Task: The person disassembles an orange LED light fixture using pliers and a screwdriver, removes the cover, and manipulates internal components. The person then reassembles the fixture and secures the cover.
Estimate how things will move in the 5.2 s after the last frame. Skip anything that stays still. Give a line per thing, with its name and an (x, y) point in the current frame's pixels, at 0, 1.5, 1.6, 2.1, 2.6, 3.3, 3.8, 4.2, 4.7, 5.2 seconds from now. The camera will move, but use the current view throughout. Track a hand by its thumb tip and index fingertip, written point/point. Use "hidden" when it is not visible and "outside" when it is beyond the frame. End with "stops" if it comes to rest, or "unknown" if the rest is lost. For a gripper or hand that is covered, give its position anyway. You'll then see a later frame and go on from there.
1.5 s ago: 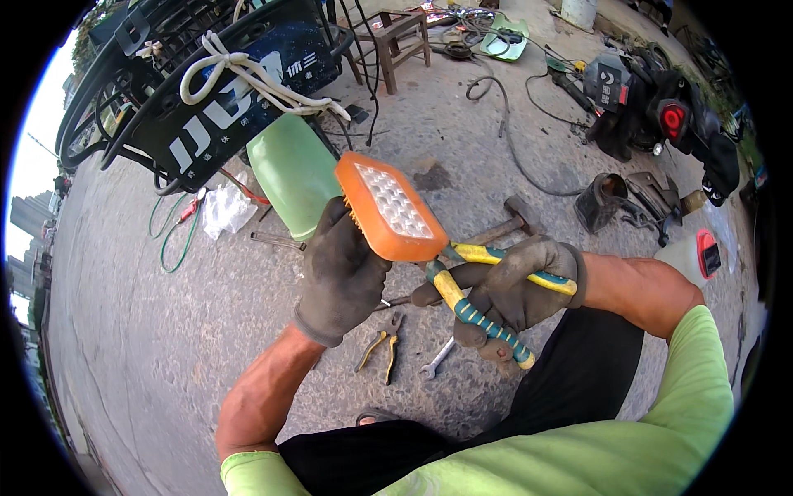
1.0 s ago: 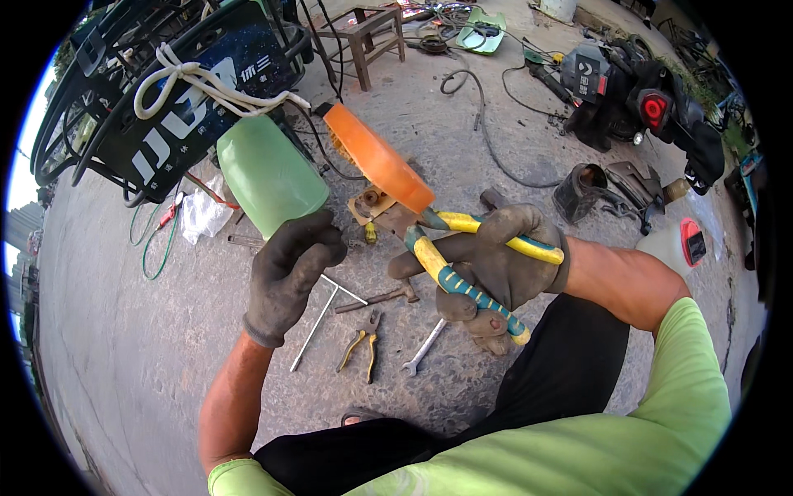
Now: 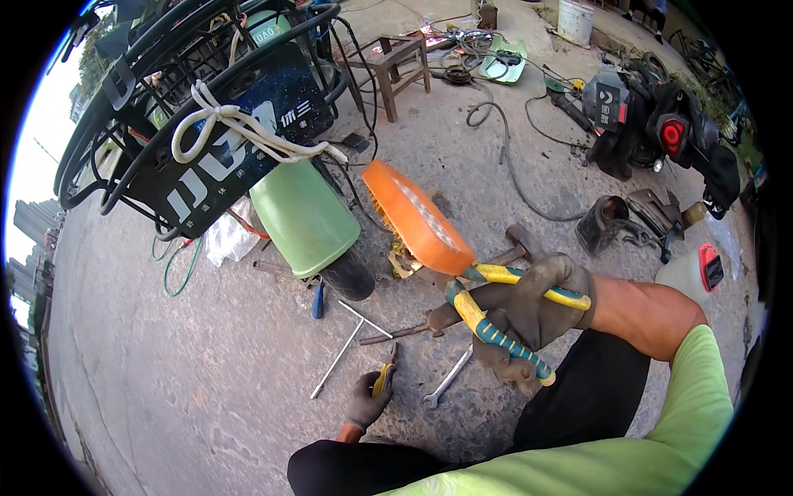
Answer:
orange LED light fixture: (418, 219) (394, 267) (393, 276) (385, 253) (375, 232) (375, 240) (363, 241) (363, 237) (363, 237) (361, 262)
yellow and teal pliers: (489, 298) (479, 324) (478, 330) (474, 314) (460, 312) (456, 312) (460, 316) (462, 314) (465, 311) (453, 310)
yellow and black pliers: (385, 373) (331, 305) (333, 311) (349, 298) (378, 299) (384, 295) (366, 298) (363, 293) (356, 289) (387, 316)
left hand: (387, 388)/(378, 377) (327, 327)/(324, 299) (325, 334)/(330, 308) (337, 325)/(345, 292) (382, 345)/(373, 308) (395, 343)/(385, 304) (377, 338)/(372, 304) (371, 327)/(366, 288) (352, 319)/(349, 287) (412, 363)/(401, 332)
right hand: (525, 274)/(440, 323) (515, 303)/(438, 356) (513, 311)/(435, 357) (491, 307)/(437, 337) (467, 316)/(425, 331) (452, 339)/(438, 355) (458, 335)/(436, 350) (462, 329)/(435, 343) (478, 318)/(429, 330) (452, 357)/(437, 337)

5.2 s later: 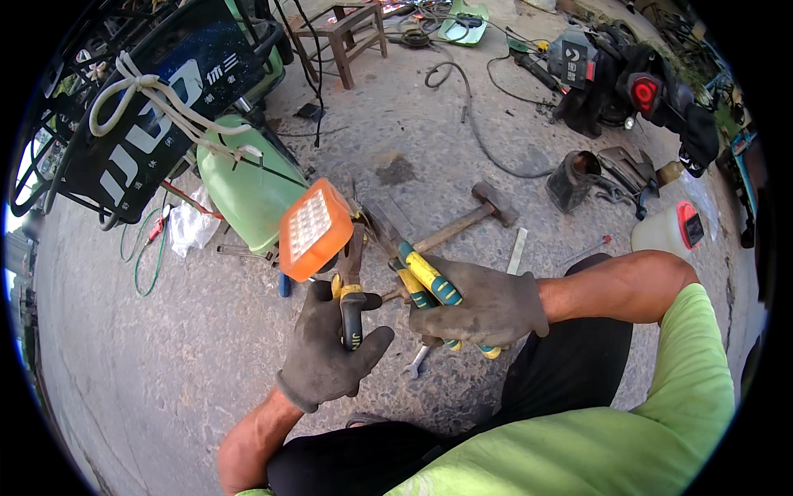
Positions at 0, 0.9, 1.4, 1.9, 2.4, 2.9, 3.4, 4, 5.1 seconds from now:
orange LED light fixture: (315, 229) (302, 227) (304, 235) (308, 241) (308, 234) (320, 231) (340, 237) (365, 245) (336, 230)
yellow and teal pliers: (419, 273) (418, 273) (420, 274) (425, 280) (418, 264) (440, 257) (440, 253) (439, 241) (433, 220)
yellow and black pliers: (349, 285) (346, 282) (326, 274) (323, 272) (358, 276) (366, 357) stops
left hand: (381, 334)/(366, 302) (379, 333)/(366, 294) (344, 302)/(327, 267) (337, 298)/(325, 269) (394, 334)/(383, 295) (327, 312)/(311, 291) (351, 219)/(349, 209) (356, 220)/(354, 209) (323, 209)/(316, 191)
right hand: (422, 324)/(405, 304) (416, 326)/(402, 282) (419, 322)/(411, 310) (428, 320)/(436, 340) (407, 318)/(399, 273) (431, 288)/(402, 271) (430, 292)/(415, 284) (431, 296)/(421, 278) (428, 257)/(424, 245)

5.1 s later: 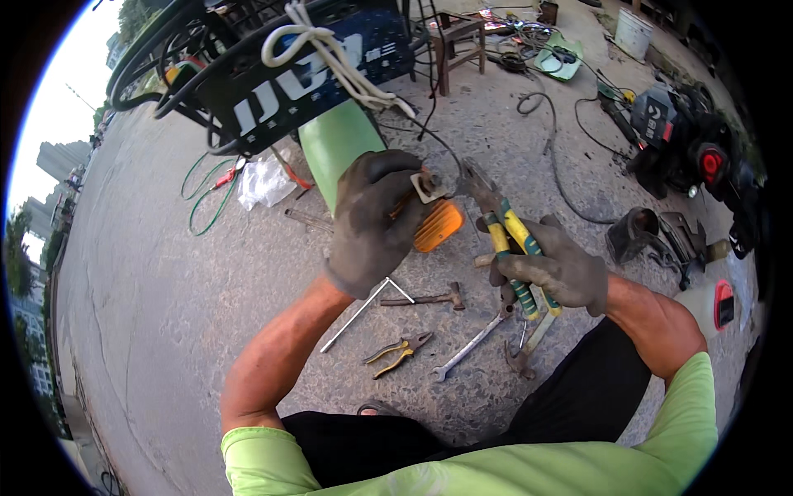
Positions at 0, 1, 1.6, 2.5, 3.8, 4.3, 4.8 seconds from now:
orange LED light fixture: (431, 219) (456, 231) (480, 235) (470, 253) (471, 262) (473, 251) (475, 249)
yellow and teal pliers: (508, 236) (458, 311) stops
left hand: (425, 198)/(422, 181) (439, 208)/(436, 194) (445, 212)/(442, 194) (466, 219)/(455, 209) (448, 217)/(440, 218) (445, 231)/(452, 210) (449, 226)/(451, 212)
right hand: (503, 263)/(497, 254) (460, 211)/(466, 198) (464, 218)/(465, 192) (458, 231)/(459, 214) (461, 238)/(456, 221) (468, 239)/(465, 221) (472, 240)/(474, 222)

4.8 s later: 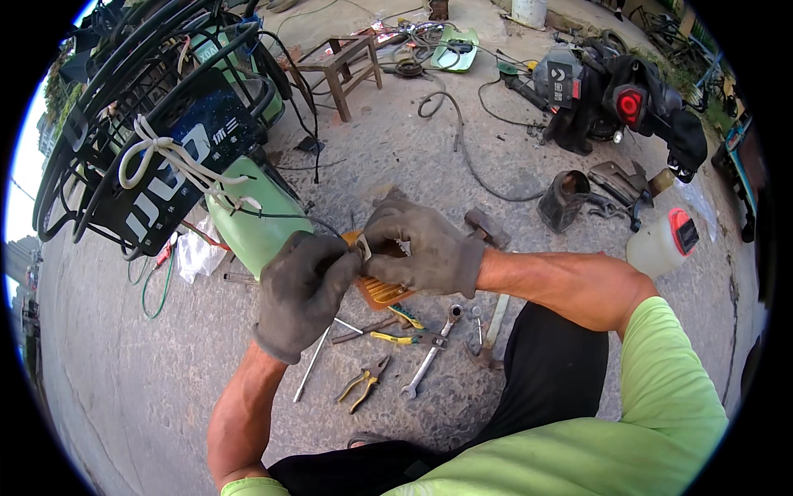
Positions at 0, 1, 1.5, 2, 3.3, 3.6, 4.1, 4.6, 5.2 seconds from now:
orange LED light fixture: (380, 279) (381, 282) (383, 283) (383, 284) (376, 274) (375, 277) (384, 276) (375, 265) (363, 293)
left hand: (347, 265)/(346, 251) (349, 270)/(348, 252) (352, 271)/(352, 254) (349, 273)/(348, 256) (333, 287)/(343, 281) (366, 341)/(362, 338) (385, 299)/(362, 231) (372, 274)/(350, 238) (343, 291)/(337, 252)
right hand: (374, 271)/(374, 252) (371, 276)/(368, 255) (369, 278)/(367, 257) (376, 279)/(375, 258) (378, 273)/(371, 252) (379, 279)/(371, 256) (376, 270)/(367, 251) (385, 242)/(384, 233) (421, 317)/(414, 306)

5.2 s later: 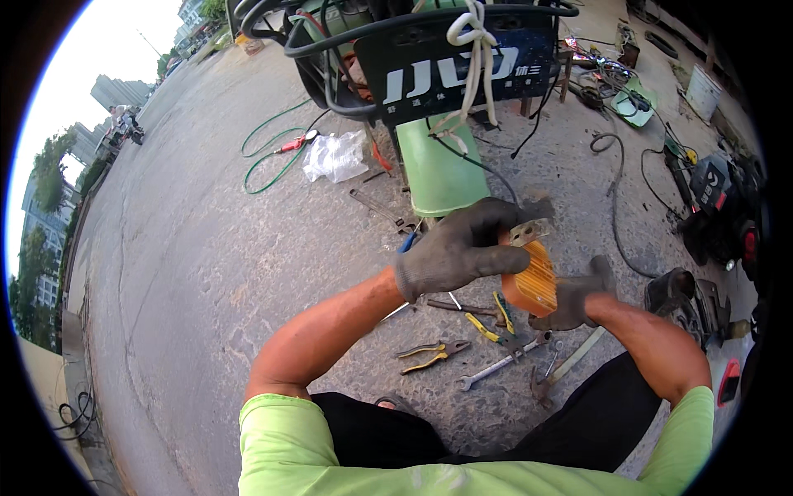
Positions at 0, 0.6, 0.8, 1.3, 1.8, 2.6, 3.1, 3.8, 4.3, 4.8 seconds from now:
orange LED light fixture: (529, 273) (519, 252) (549, 231) (561, 219) (534, 194) (504, 86) (466, 98) (487, 114) (459, 123) (477, 130)
left hand: (520, 262)/(519, 225) (518, 229)/(495, 209) (523, 217)/(505, 200) (528, 228)/(514, 194) (468, 143)/(484, 160) (395, 107)/(385, 72) (404, 97)/(390, 60) (437, 120)/(431, 82) (387, 93)/(387, 72) (372, 94)/(374, 65)
right hand: (531, 322)/(527, 309) (525, 287)/(528, 223) (561, 261)/(536, 228) (581, 273)/(543, 249) (590, 239)/(575, 128) (525, 118)/(482, 119) (503, 125)/(448, 129) (545, 68)/(518, 46) (508, 118)/(493, 62) (518, 119)/(503, 66)

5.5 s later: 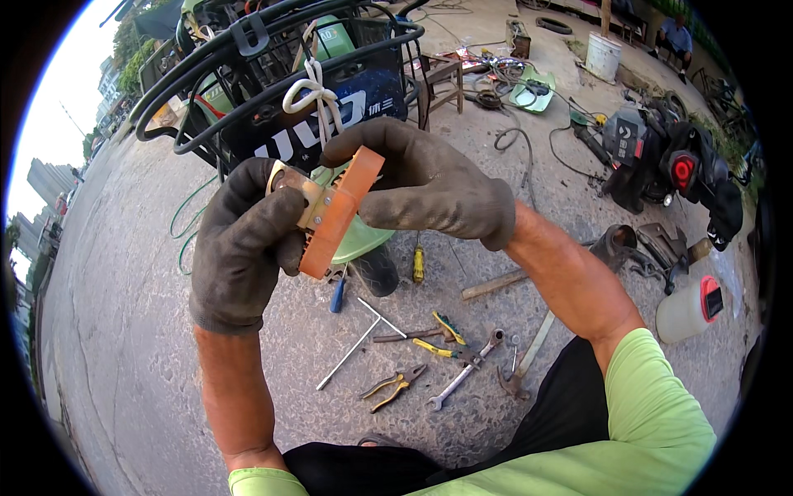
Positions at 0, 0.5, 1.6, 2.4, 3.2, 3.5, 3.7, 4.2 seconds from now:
orange LED light fixture: (338, 212) (331, 191) (328, 110) (322, 125) (339, 94) (358, 80) (345, 84) (401, 91)
left hand: (291, 189)/(293, 179) (245, 170)/(268, 148) (335, 188)/(331, 159) (333, 198)/(325, 165) (317, 180)/(316, 152) (294, 173)/(306, 150) (351, 226)/(372, 233) (444, 334)/(442, 320)
right hand: (359, 212)/(336, 156) (378, 161)/(339, 139) (384, 99)/(338, 83) (347, 148)/(321, 122) (392, 83)/(350, 83) (421, 47)/(359, 67) (373, 77)/(327, 75) (441, 66)/(392, 72)

